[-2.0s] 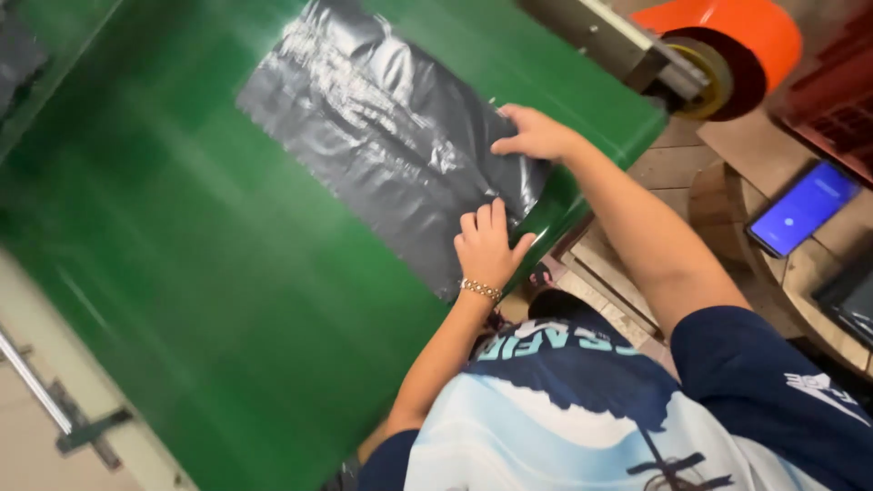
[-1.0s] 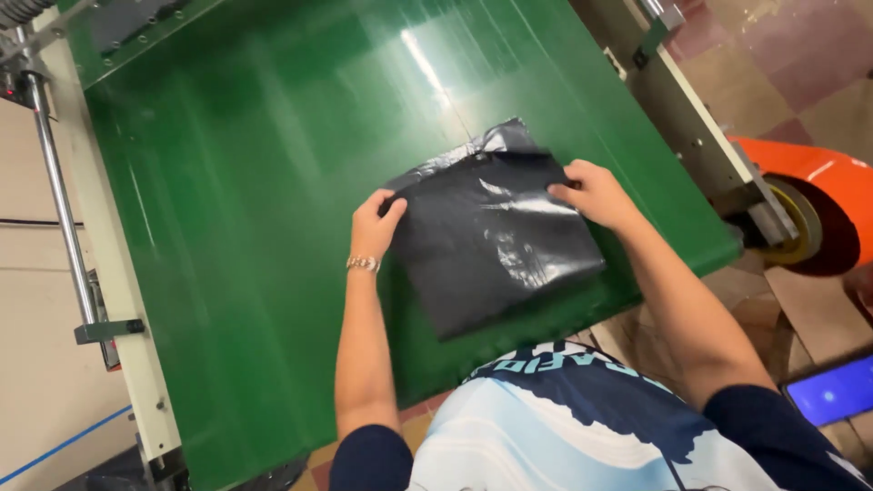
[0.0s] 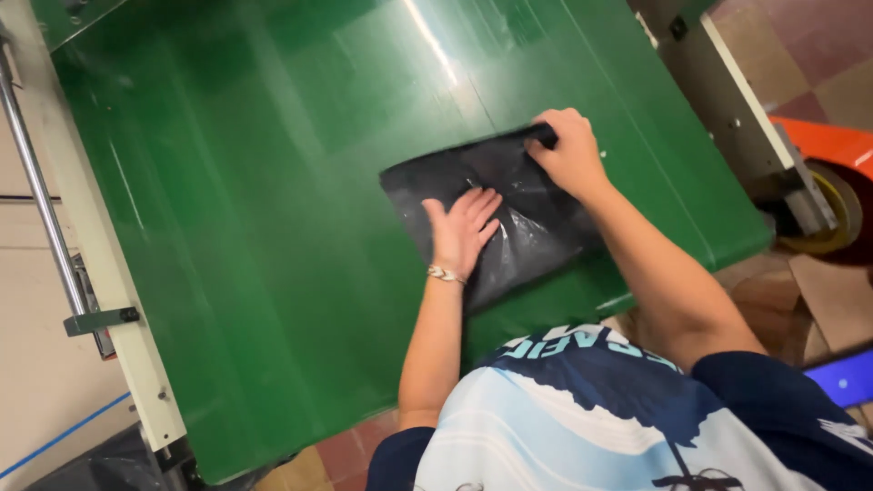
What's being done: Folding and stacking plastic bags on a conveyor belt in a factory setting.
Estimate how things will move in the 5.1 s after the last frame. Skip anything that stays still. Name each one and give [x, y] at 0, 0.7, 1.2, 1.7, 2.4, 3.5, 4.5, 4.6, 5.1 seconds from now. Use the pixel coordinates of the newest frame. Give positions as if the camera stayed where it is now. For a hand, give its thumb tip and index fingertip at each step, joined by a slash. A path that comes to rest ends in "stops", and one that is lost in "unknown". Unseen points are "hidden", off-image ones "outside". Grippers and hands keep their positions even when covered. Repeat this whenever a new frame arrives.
black plastic bag: [494, 211] [521, 244] [511, 256] [535, 248] [533, 239] [802, 416] outside outside outside
left hand: [430, 199]/[481, 189] [484, 257]/[470, 231] [485, 313]/[468, 281] [485, 220]/[504, 246] [509, 226]/[488, 235] [766, 399]/[768, 399] [855, 474]/[865, 464] [853, 486]/[862, 474] outside
right hand: [529, 146]/[532, 136] [558, 243]/[539, 224] [545, 240]/[546, 205] [543, 292]/[534, 280] [839, 416]/[860, 403] [790, 471]/outside outside outside outside

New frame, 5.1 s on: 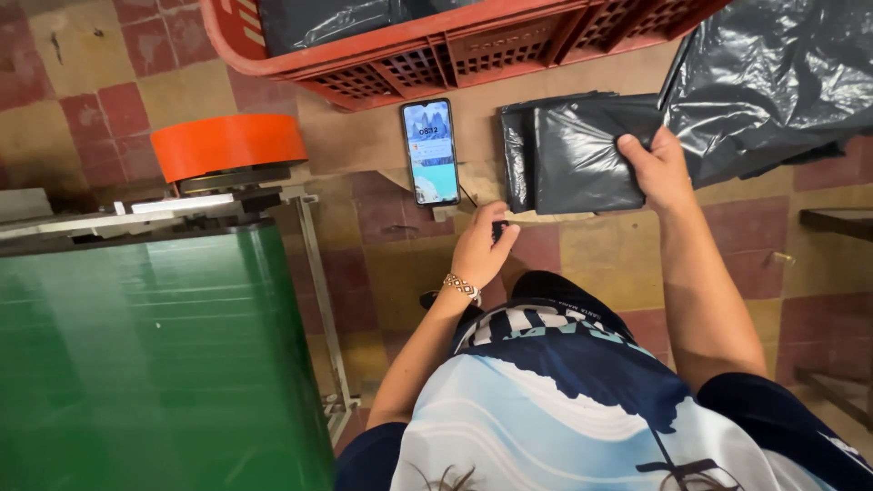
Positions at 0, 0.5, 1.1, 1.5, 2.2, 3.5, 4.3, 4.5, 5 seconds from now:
black plastic bag: [595, 154] [564, 158] hidden hidden hidden hidden hidden hidden hidden
stack of folded black bags: [557, 150] [563, 158] [562, 152] [581, 166] [549, 292] outside outside stops
left hand: [516, 227]/[504, 205] [523, 171]/[498, 144] [540, 150]/[500, 135] [564, 166]/[528, 145] [513, 283]/[498, 262] outside [451, 199]/[404, 175] [461, 188]/[398, 158] [459, 187]/[398, 153]
right hand: [619, 131]/[621, 127] [585, 135]/[584, 129] [575, 151]/[611, 134] [589, 160]/[610, 140] [565, 284]/[578, 271] outside [466, 186]/[444, 157] [462, 166]/[456, 136] [458, 172]/[451, 142]

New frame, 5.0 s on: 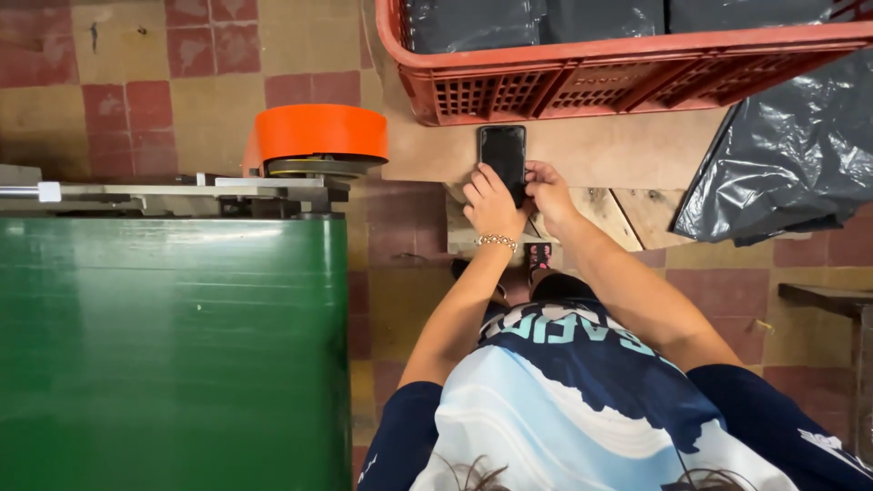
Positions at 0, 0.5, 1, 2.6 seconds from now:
left hand: [531, 204]/[481, 165] [520, 208]/[477, 168] [510, 252]/[489, 214] outside
right hand: [527, 193]/[523, 164] [532, 182]/[529, 157] [543, 205]/[534, 186] unknown

